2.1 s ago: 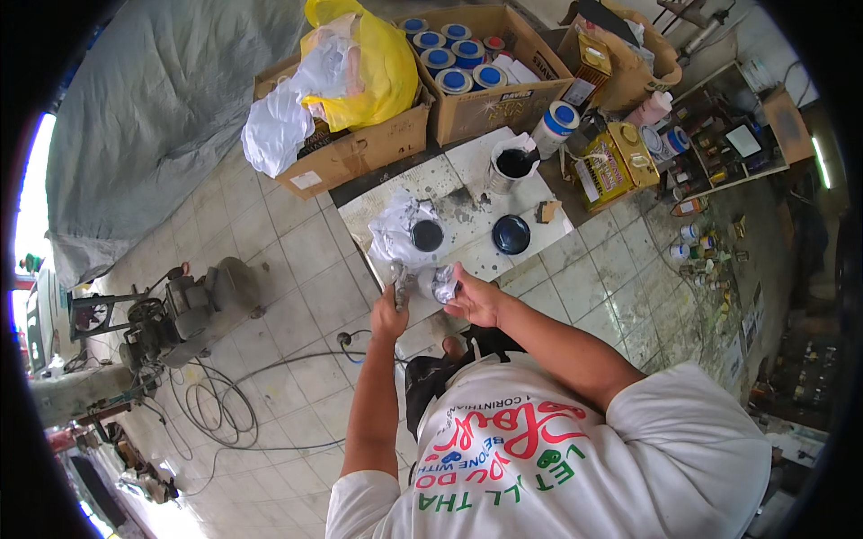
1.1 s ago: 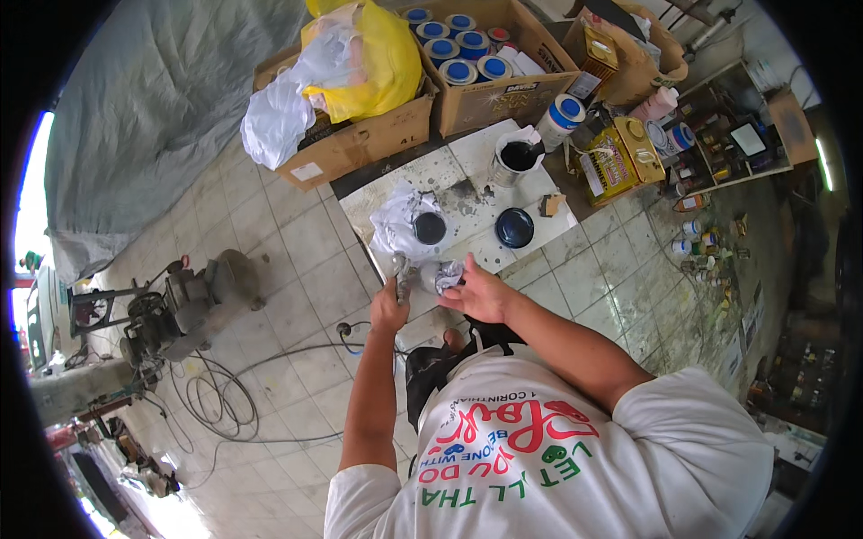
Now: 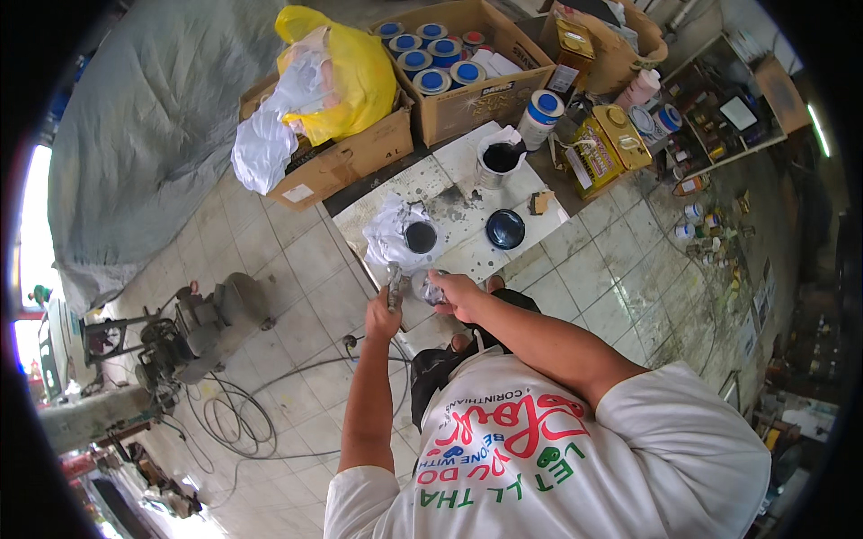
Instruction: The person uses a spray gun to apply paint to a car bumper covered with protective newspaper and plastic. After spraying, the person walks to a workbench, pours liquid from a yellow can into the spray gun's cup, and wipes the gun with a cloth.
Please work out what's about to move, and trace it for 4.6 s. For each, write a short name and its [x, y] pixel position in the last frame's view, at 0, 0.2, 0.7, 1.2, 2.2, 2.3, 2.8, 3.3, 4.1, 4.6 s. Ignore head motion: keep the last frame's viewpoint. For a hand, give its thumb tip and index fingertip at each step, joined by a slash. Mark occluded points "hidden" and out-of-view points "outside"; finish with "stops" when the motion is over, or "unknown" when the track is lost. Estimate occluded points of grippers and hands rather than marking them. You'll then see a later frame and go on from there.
metal spray gun with cup: [407, 284] [403, 282] [373, 277] [344, 209] [349, 197] [353, 201] [355, 199] [363, 201] [336, 223] [381, 217]
grey paint-soaked rag: [431, 287] [432, 280] [512, 230] [426, 220] [391, 227] [391, 227] [400, 223] [444, 208] stops
round metal spray cup lid: [419, 237] [419, 237] [419, 237] [419, 237] [419, 237] [419, 237] [419, 237] [419, 237] [401, 248] [441, 231]
left hand: [399, 295]/[391, 292] [398, 292]/[390, 293] [360, 285]/[362, 294] [340, 229]/[339, 234] [342, 213]/[342, 216] [346, 216]/[346, 220] [349, 215]/[348, 220] [358, 217]/[356, 220] [333, 241]/[334, 244] [376, 234]/[375, 238]
right hand: [426, 271]/[426, 281] [445, 260]/[435, 269] [544, 216]/[518, 217] [449, 235]/[447, 239] [409, 265]/[408, 244] [408, 261]/[409, 245] [414, 255]/[413, 245] [473, 260]/[474, 254] [406, 275]/[393, 262] [501, 229]/[519, 216]

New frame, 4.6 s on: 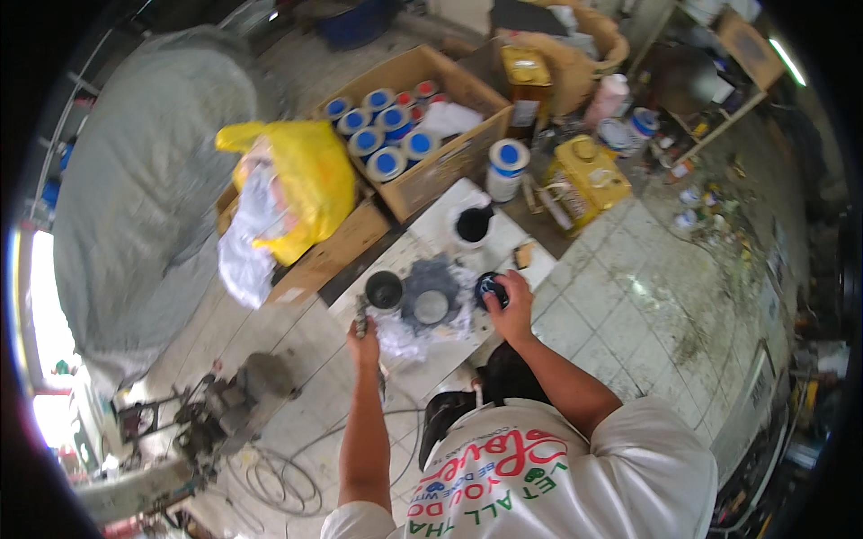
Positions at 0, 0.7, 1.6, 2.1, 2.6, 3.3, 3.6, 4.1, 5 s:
metal spray gun with cup: [375, 298] [419, 287] [436, 317] [425, 301] [428, 300] [409, 330] [393, 344] [382, 329] [407, 309]
yellow thinner can: [583, 183] [594, 202] [485, 300] [562, 269] [608, 166] [599, 168] stops
left hand: [372, 316]/[373, 318] [406, 301]/[395, 305] [437, 322]/[429, 324] [421, 316]/[414, 316] [429, 325]/[425, 328] [404, 350]/[398, 356] [387, 361]/[383, 368] [388, 350]/[375, 347] [399, 349]/[394, 329]
right hand: [491, 295]/[506, 278] [617, 224]/[633, 147] [495, 326]/[422, 279] [598, 281]/[591, 212] [607, 185]/[643, 173] [495, 307]/[496, 294] [435, 315]/[427, 297] [444, 279]/[445, 293] [485, 280]/[483, 293]

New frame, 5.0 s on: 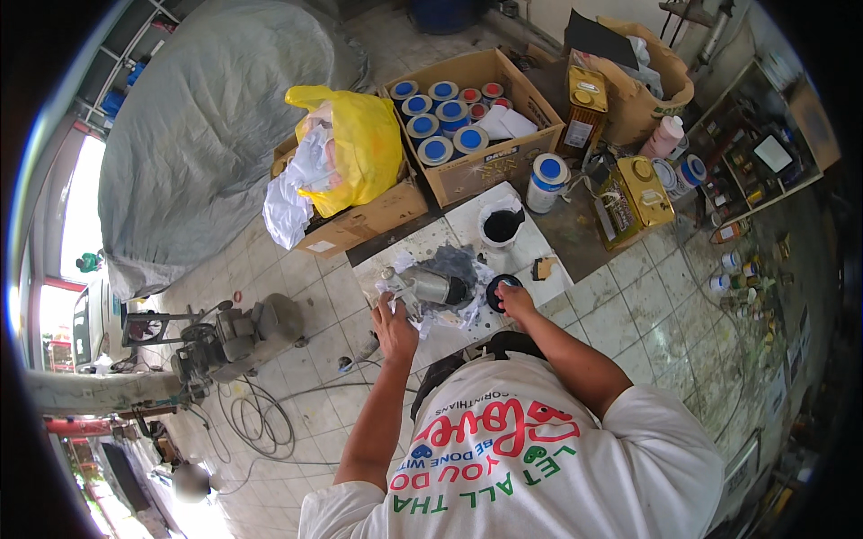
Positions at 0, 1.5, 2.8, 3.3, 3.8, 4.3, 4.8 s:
metal spray gun with cup: [415, 286] [398, 240] stops
round metal spray cup lid: [457, 291] [457, 291] [455, 290] [455, 286] [466, 285] [483, 290] [474, 288]
left hand: [402, 322]/[402, 303] [383, 250]/[377, 240] [420, 293]/[422, 295] [424, 291]/[425, 294] [437, 297]/[435, 290] [459, 310]/[467, 280] [449, 315]/[457, 283]
right hand: [499, 281]/[494, 294] [481, 352]/[480, 362] [455, 307]/[462, 269] [459, 306]/[446, 278] [451, 281]/[456, 267] [485, 271]/[478, 281] [470, 302]/[469, 269]

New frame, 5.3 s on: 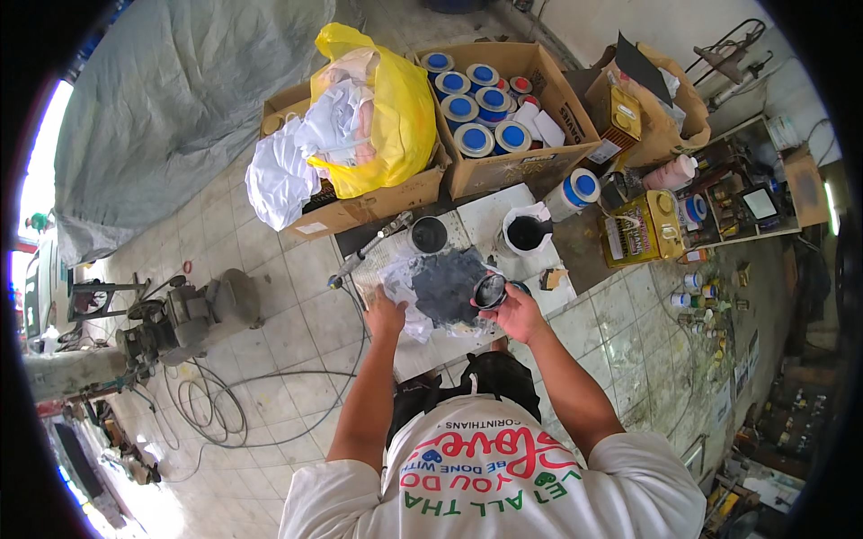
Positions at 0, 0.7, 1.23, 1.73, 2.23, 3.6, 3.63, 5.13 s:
white cloth: [403, 290] [466, 324] [509, 354] [491, 336] [535, 346] [519, 337] [525, 340] [553, 330]
round metal spray cup lid: [489, 290] [480, 320] [504, 274] [511, 267] hidden [500, 291] [502, 290] hidden
left hand: [397, 302]/[381, 288] [459, 351]/[467, 333] [479, 302]/[488, 289] [466, 303]/[467, 283] [513, 334]/[516, 299] [486, 287]/[496, 270] [489, 290]/[496, 270] [509, 332]/[527, 299]
right hand: [504, 287]/[489, 273] [484, 295]/[462, 305] [523, 290]/[510, 261] [531, 255]/[503, 258] [524, 269]/[492, 276] [519, 329]/[513, 291] [521, 326]/[515, 288] [557, 282]/[536, 271]

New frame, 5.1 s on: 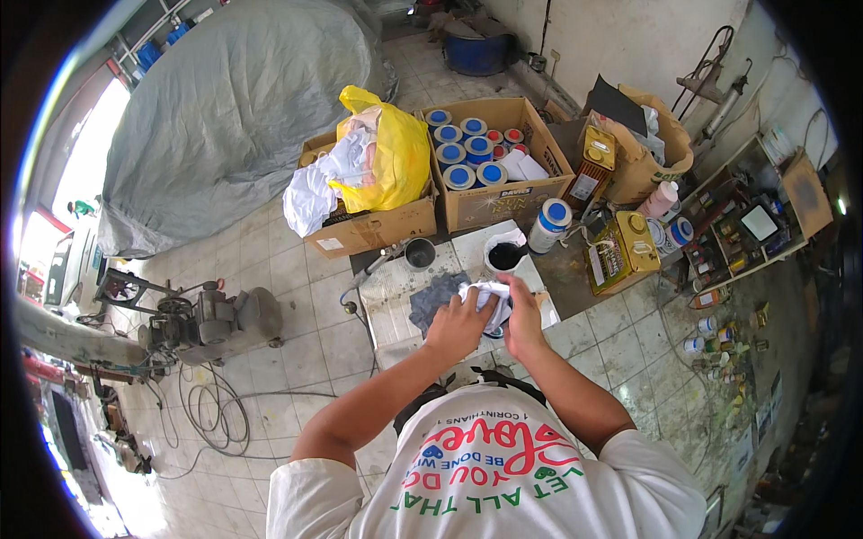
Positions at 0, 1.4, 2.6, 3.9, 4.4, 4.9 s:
white cloth: [488, 302] [509, 296] [462, 304] [431, 295] [457, 316] [450, 297]
round metal spray cup lid: hidden hidden [475, 270] [463, 273] [466, 293] [464, 283]
left hand: [475, 328]/[491, 300] [492, 324]/[515, 300] [447, 297]/[455, 282] [424, 223]/[442, 237] [453, 262]/[445, 281] [428, 260]/[452, 252]
right hand: [513, 281]/[497, 274] [520, 264]/[503, 266] [507, 252]/[495, 247] [490, 274]/[469, 271] [459, 293]/[449, 305] [479, 267]/[471, 257]

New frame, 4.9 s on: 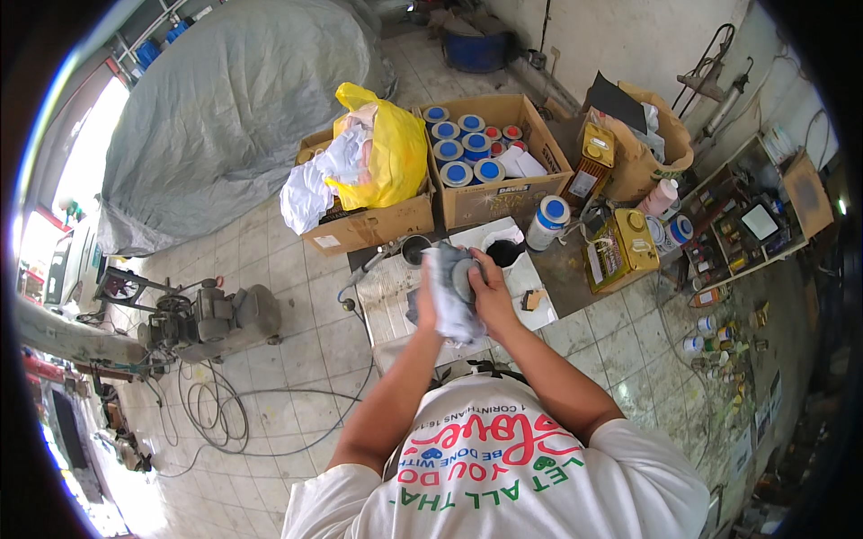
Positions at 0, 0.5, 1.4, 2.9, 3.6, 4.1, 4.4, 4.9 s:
white cloth: [449, 294] [466, 291] [478, 332] [466, 292] [473, 298] [476, 299] [469, 301] [458, 302]
round metal spray cup lid: [464, 280] [495, 284] [498, 292] [481, 265] [477, 272] [474, 277] [472, 280] [463, 272]
left hand: [427, 257]/[452, 249] [460, 327]/[491, 302] [467, 331]/[490, 300] [441, 275]/[467, 261] [468, 289]/[468, 268] [463, 284]/[468, 261] [459, 283]/[460, 262] [446, 281]/[452, 266]
right hand: [479, 264]/[471, 254] [501, 268]/[478, 269] [498, 289]/[489, 268] [492, 260]/[483, 241] [483, 262]/[461, 269] [474, 264]/[461, 256] [476, 262]/[466, 267] [466, 257]/[457, 257]

